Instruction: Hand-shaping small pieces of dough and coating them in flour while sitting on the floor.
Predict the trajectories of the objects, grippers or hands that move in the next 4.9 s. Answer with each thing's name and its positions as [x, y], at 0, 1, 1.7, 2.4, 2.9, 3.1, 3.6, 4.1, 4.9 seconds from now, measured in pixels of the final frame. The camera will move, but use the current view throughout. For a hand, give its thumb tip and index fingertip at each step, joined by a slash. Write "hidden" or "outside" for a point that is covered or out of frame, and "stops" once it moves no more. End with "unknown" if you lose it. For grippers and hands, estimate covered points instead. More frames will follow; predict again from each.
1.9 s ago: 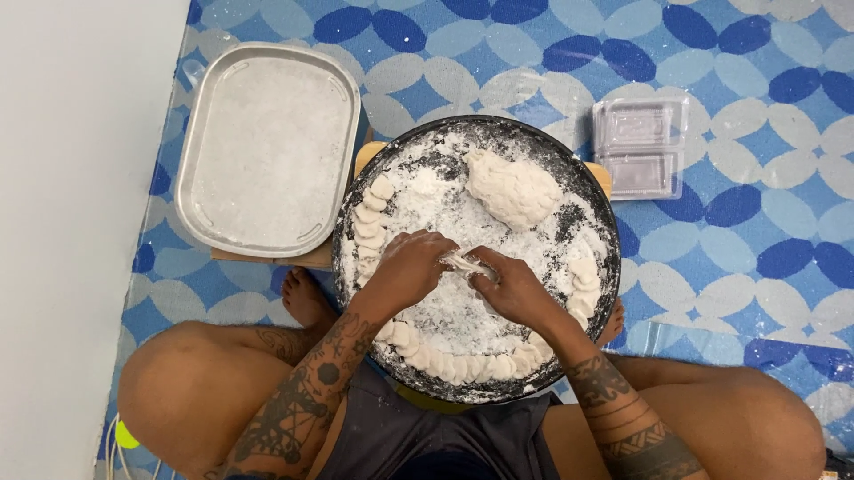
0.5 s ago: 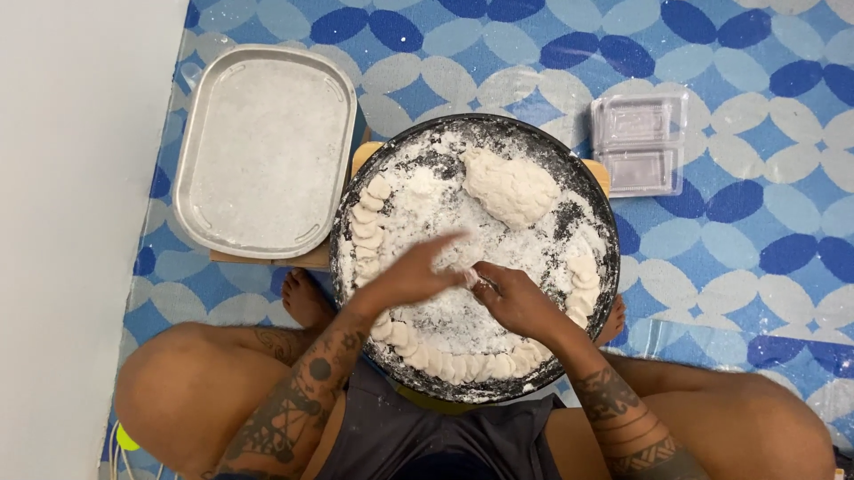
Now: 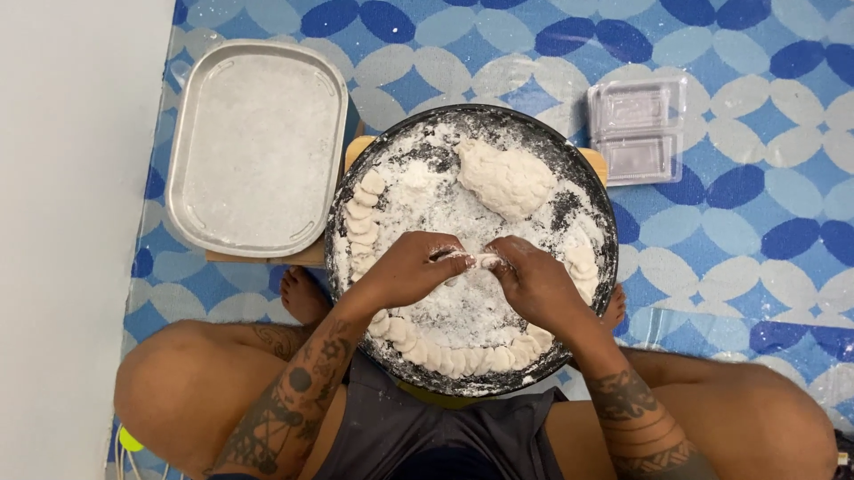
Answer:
left hand: [475, 255]/[466, 272] [439, 230]/[426, 218] [472, 258]/[463, 233] [389, 239]/[371, 209] [371, 224]/[357, 202] [374, 228]/[362, 204] [373, 231]/[361, 208] [376, 235]/[366, 211] [395, 233]/[384, 210]
right hand: [492, 264]/[483, 256] [496, 282]/[509, 227] [488, 253]/[488, 224] [474, 230]/[488, 213] [416, 229]/[434, 203] [434, 216]/[444, 189] [420, 217]/[436, 189] [421, 209]/[439, 191] [429, 212]/[434, 190]

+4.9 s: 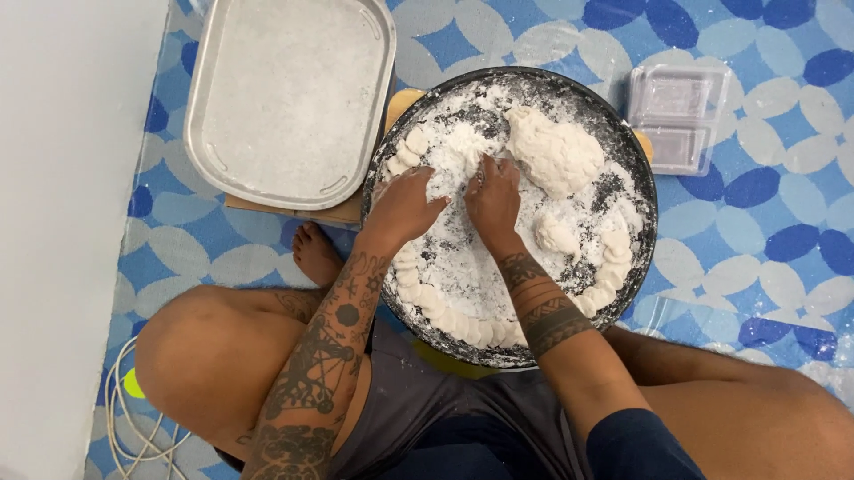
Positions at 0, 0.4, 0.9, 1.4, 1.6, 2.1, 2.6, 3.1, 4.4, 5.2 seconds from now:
small flour-coated dough piece: hidden hidden [471, 193] [476, 188] [478, 187] [469, 173] [462, 161] [542, 214] [538, 205] [527, 203]
left hand: [447, 198]/[433, 173] [457, 201]/[445, 175] [468, 207]/[477, 182] [477, 161]/[462, 154] [487, 190]/[469, 172] [455, 169]/[424, 151] [464, 172]/[445, 153] [537, 240]/[530, 201] [533, 219]/[515, 184] [523, 217]/[518, 201]
right hand: [475, 180]/[483, 157] [477, 183]/[485, 158] [491, 202]/[476, 189] [471, 210]/[493, 166] [479, 190]/[485, 175] [486, 163]/[491, 149] [491, 161]/[490, 150] [562, 213]/[555, 206] [554, 225]/[558, 197] [543, 221]/[539, 205]

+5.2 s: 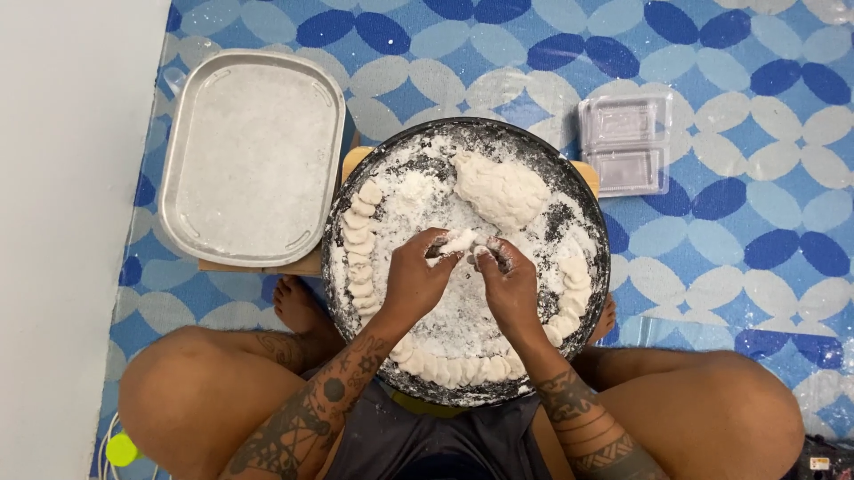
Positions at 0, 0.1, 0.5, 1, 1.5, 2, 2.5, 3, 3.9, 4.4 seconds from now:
small flour-coated dough piece: [463, 241] [466, 244] [472, 250] [482, 264] [473, 256] [477, 257] [472, 247] stops
left hand: [459, 255]/[455, 240] [461, 255]/[460, 242] [474, 265]/[467, 236] [474, 275]/[475, 257] [458, 271]/[465, 246] [462, 267]/[464, 255] [473, 259]/[455, 246] [465, 258]/[466, 242] [455, 245]/[455, 237] [459, 252]/[449, 224]
right hand: [480, 256]/[477, 241] [474, 253]/[472, 238] [488, 254]/[500, 246] [500, 253]/[488, 258] [484, 260]/[480, 250] [484, 267]/[488, 257] [484, 258]/[488, 246] [491, 250]/[482, 250] [477, 249]/[468, 257] [486, 253]/[474, 260]

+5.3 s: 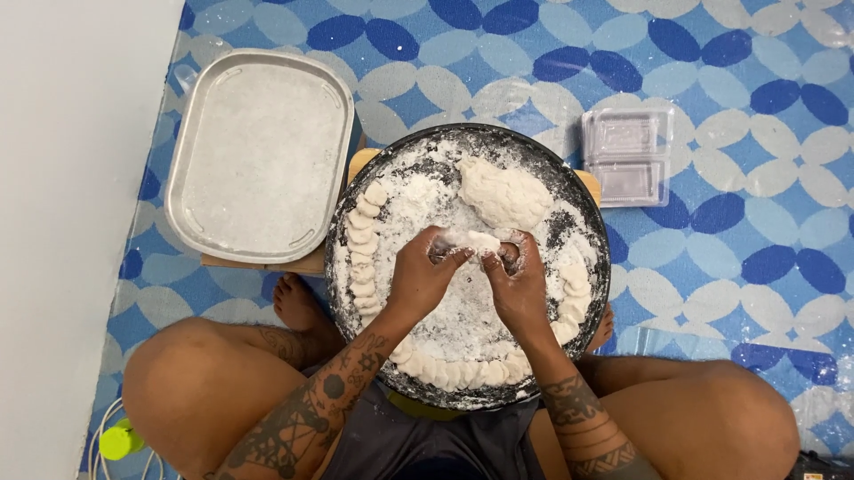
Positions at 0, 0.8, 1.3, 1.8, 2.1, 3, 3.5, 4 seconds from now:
left hand: [466, 249]/[451, 237] [473, 249]/[468, 243] [473, 251]/[458, 232] [487, 275]/[476, 260] [479, 266]/[476, 255] [469, 265]/[471, 254] [472, 263]/[468, 243] [462, 261]/[469, 245]
right hand: [489, 254]/[499, 241] [499, 251]/[486, 247] [490, 249]/[480, 264] [491, 243]/[487, 265] [488, 251]/[502, 241] [482, 251]/[493, 236] [490, 256]/[498, 251] [481, 252]/[507, 234]

